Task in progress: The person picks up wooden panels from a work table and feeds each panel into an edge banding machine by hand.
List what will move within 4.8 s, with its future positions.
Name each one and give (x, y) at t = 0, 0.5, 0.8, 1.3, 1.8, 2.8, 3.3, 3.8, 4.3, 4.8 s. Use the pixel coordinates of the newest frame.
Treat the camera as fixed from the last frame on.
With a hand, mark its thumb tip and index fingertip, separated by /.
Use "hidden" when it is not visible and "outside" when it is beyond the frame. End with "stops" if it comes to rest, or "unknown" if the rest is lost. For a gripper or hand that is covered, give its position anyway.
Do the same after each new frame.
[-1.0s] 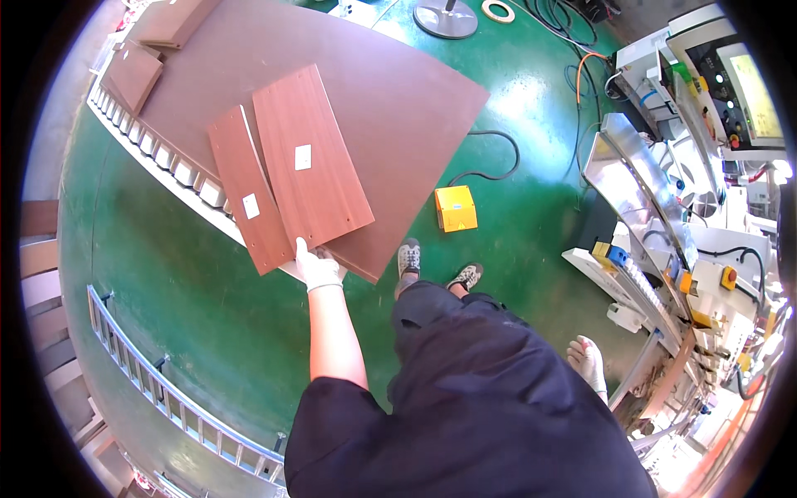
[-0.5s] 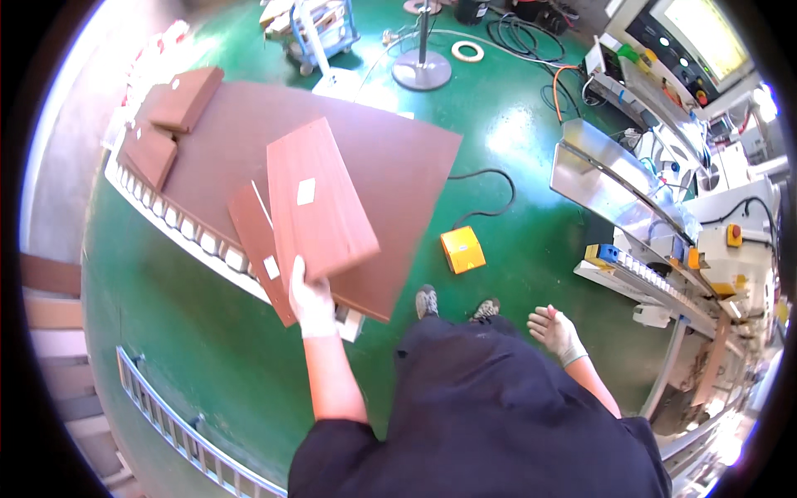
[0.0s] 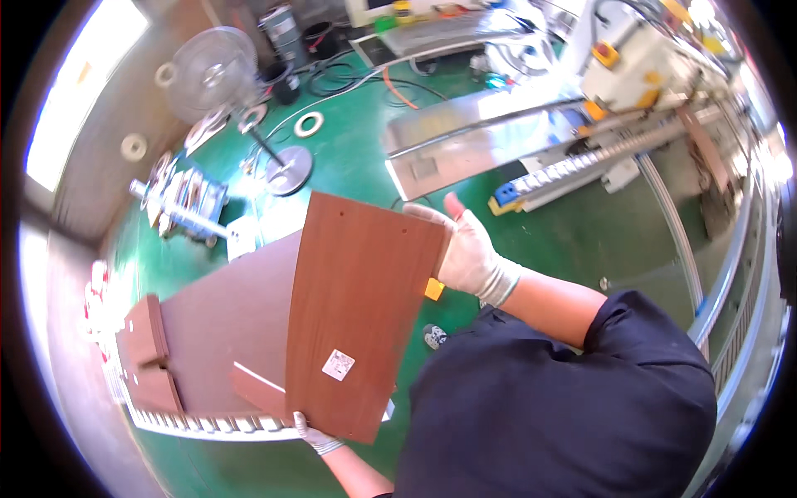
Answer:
wide reddish-brown wooden panel with white label: (355, 314) (514, 233) (585, 199) (622, 183) (628, 149) (678, 152) stops
narrow reddish-brown wooden panel with white label: (261, 392) (261, 392) (261, 392) (261, 392) (261, 392) (261, 392) (261, 392) (261, 392) (266, 403) (256, 369)
left hand: (293, 413)/(297, 392) (300, 264)/(318, 249) (456, 167)/(448, 147) (444, 205)/(426, 166) (441, 210)/(424, 169) unknown
right hand: (458, 192)/(410, 206) (545, 247)/(535, 244) (591, 274)/(578, 273) (607, 265)/(602, 266) (622, 228)/(620, 230) (643, 204)/(643, 208) (518, 273)/(515, 267) (509, 267)/(507, 257) (530, 294)/(531, 281) (463, 299)/(460, 288)

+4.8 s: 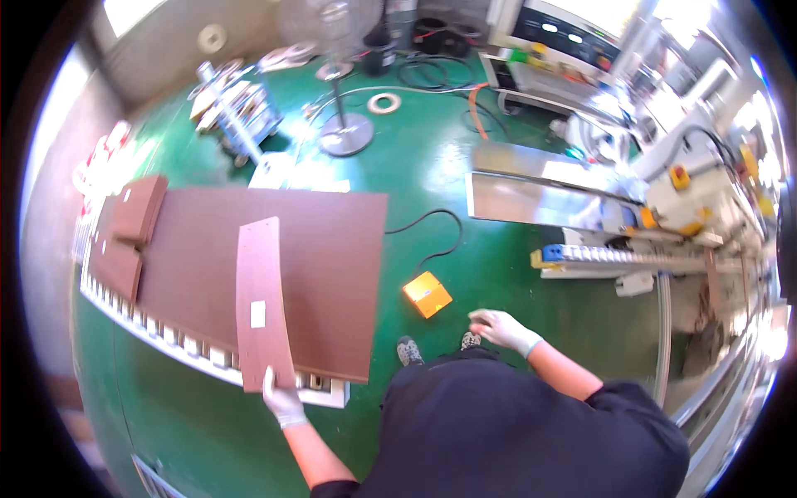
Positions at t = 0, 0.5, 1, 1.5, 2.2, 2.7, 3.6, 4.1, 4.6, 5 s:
narrow reddish-brown wooden panel with white label: (260, 305) (434, 310) (549, 289) (622, 291) (642, 258) (658, 268) (690, 261) hidden hidden hidden
left hand: (266, 369)/(269, 356) (336, 309)/(341, 290) (510, 213)/(507, 200) (512, 230)/(520, 191) (511, 226)/(525, 192) (511, 232)/(523, 196) (510, 235)/(509, 198) (445, 421)/(432, 421) (370, 460)/(372, 459) (348, 489)/(356, 490)
right hand: (473, 328)/(472, 317) (528, 286)/(515, 290) (584, 341)/(574, 338) (609, 361)/(602, 354) (634, 333)/(631, 331) (655, 330)/(652, 326) (498, 345)/(491, 341) (568, 312)/(566, 314) (421, 392)/(420, 381) (354, 361)/(357, 354)

